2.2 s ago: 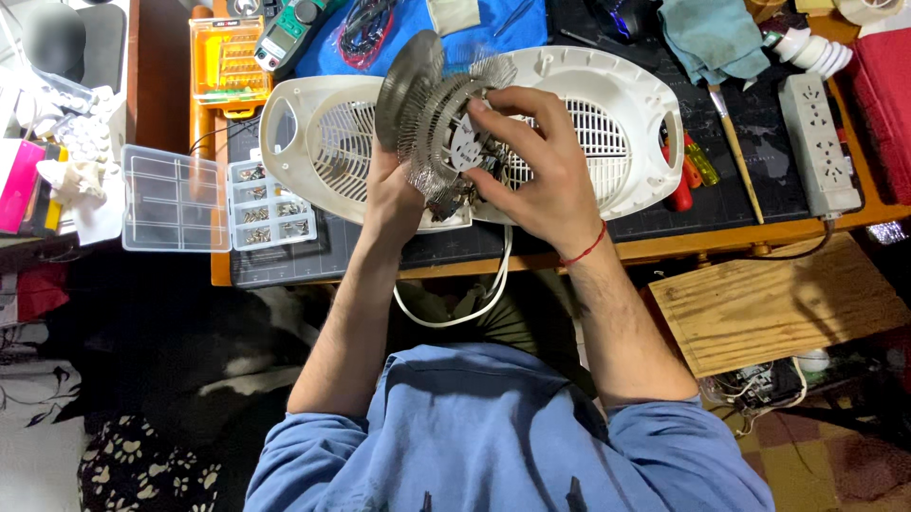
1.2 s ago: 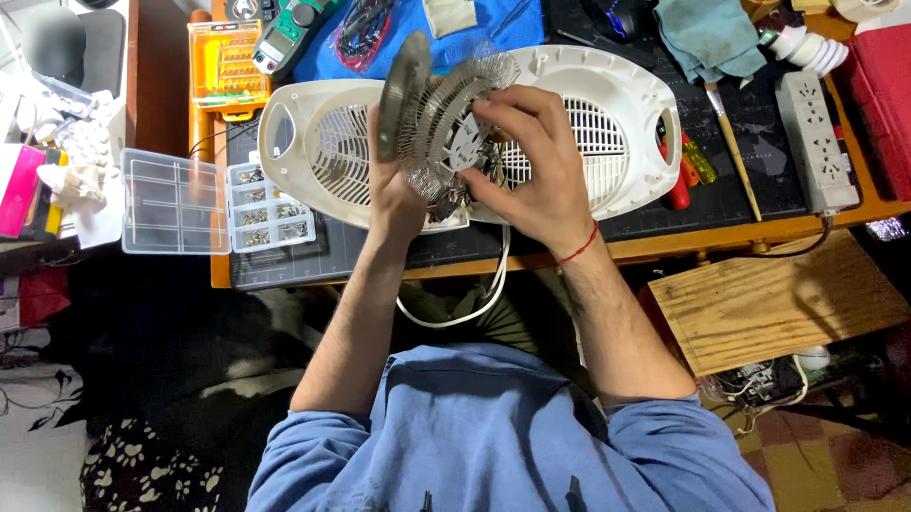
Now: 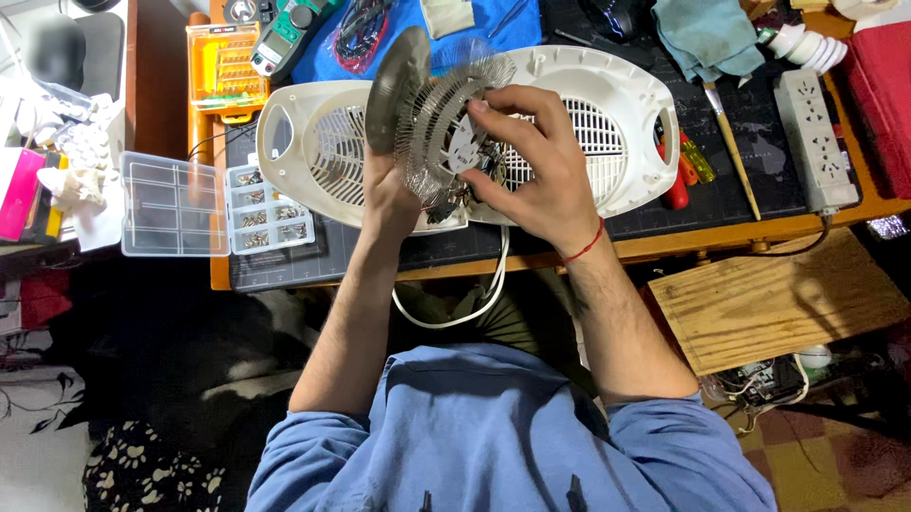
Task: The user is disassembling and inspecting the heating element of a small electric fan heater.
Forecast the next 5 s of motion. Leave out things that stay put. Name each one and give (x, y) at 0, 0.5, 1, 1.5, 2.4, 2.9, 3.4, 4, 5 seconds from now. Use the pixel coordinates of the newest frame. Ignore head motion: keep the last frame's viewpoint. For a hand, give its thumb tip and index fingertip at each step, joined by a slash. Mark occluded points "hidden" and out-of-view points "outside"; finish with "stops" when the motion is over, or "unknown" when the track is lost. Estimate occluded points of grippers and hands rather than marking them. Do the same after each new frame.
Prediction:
left hand: (406, 150)/(389, 105) (435, 145)/(408, 86) (435, 145)/(400, 81) (442, 151)/(403, 88) (427, 144)/(386, 89) (426, 129)/(393, 78) (432, 132)/(407, 80) (456, 151)/(404, 81) (448, 151)/(412, 90)
right hand: (461, 165)/(475, 106) (461, 166)/(478, 108) (459, 162)/(475, 108) (459, 163)/(473, 108) (451, 165)/(468, 107) (455, 157)/(473, 98) (459, 163)/(480, 104) (458, 163)/(472, 122) (469, 160)/(478, 126)

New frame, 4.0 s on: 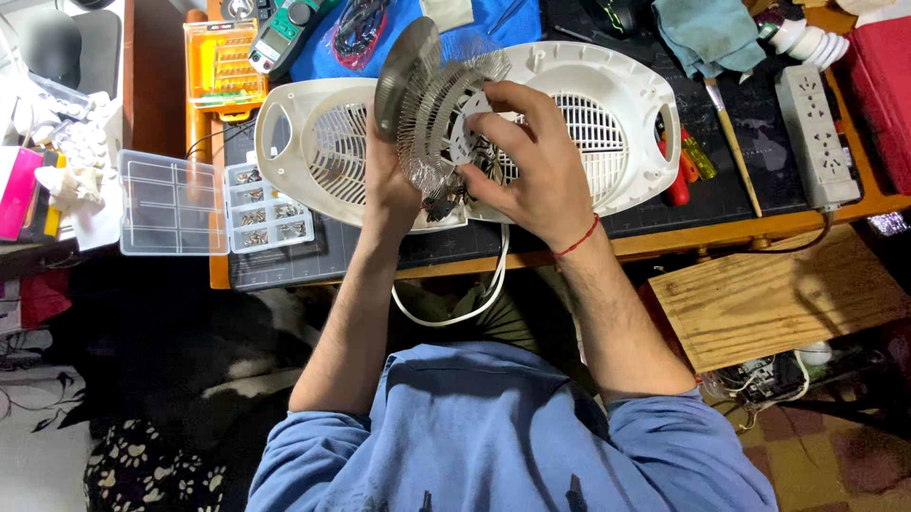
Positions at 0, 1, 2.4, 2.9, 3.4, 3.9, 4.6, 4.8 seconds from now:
left hand: (456, 150)/(404, 79) (448, 150)/(412, 88) (424, 151)/(387, 96) (424, 155)/(430, 136) (423, 151)/(431, 142) (425, 150)/(436, 146) (428, 152)/(434, 133) (430, 146)/(438, 132)
right hand: (458, 161)/(472, 120) (469, 158)/(478, 124) (456, 165)/(486, 104) (449, 165)/(476, 114) (453, 162)/(480, 105) (455, 168)/(483, 106) (457, 169)/(489, 94) (459, 167)/(492, 91)

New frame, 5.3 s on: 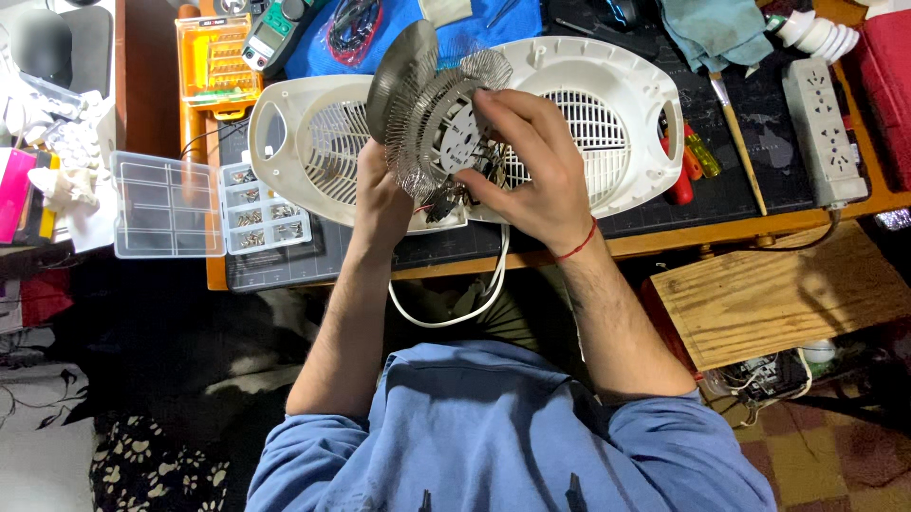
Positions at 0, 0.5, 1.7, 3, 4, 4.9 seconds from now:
left hand: (431, 138)/(442, 119) (427, 153)/(433, 146) (419, 151)/(422, 149) (418, 155)/(418, 148) (423, 148)/(428, 137) (425, 152)/(428, 142)

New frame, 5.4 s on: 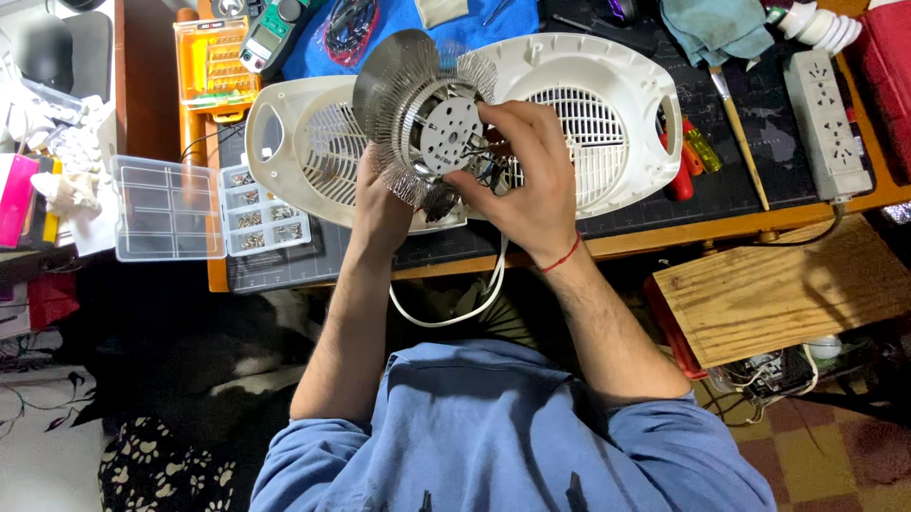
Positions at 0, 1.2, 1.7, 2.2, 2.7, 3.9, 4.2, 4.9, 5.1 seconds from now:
left hand: (420, 158)/(422, 140) (414, 152)/(412, 130) (413, 150)/(413, 131) (413, 142)/(425, 129) (417, 147)/(431, 125) (434, 156)/(384, 115) (418, 161)/(384, 121) (406, 147)/(409, 105) (411, 150)/(383, 124)
right hand: (446, 166)/(482, 106) (451, 166)/(481, 112) (446, 169)/(470, 118) (440, 174)/(447, 131) (442, 170)/(443, 126) (436, 173)/(470, 111) (436, 171)/(467, 122) (436, 169)/(460, 127) (440, 167)/(452, 128)

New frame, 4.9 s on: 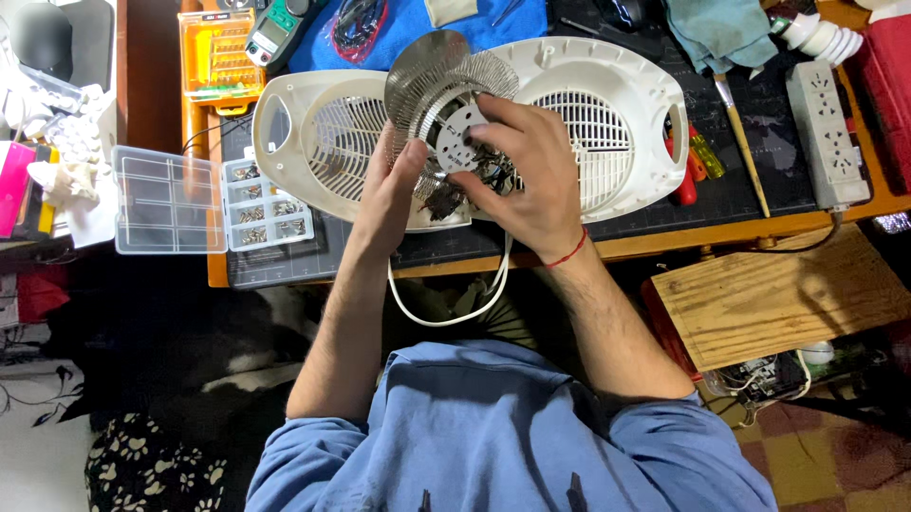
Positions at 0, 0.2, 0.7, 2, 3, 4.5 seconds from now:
left hand: (419, 144)/(421, 102) (423, 147)/(392, 121) (444, 151)/(422, 105) (421, 149)/(377, 102) (419, 143)/(373, 109) (427, 150)/(440, 93)
right hand: (449, 167)/(476, 126) (453, 165)/(467, 126) (448, 170)/(483, 114) (483, 143)/(481, 135) (465, 155)/(482, 117) (464, 172)/(492, 104)

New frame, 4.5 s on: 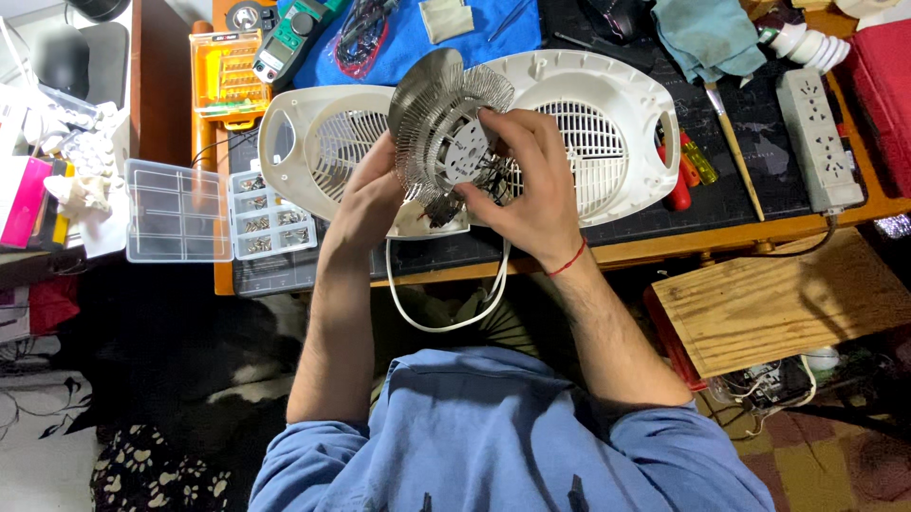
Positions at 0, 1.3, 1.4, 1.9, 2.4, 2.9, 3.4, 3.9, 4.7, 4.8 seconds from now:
right hand: (460, 179)/(485, 113) (462, 177)/(485, 113) (463, 176)/(486, 111) (469, 170)/(489, 107) (464, 175)/(488, 103) (476, 137)/(473, 119) (463, 176)/(471, 126) (457, 180)/(461, 127) (462, 147)/(469, 127) (464, 143)/(472, 124)

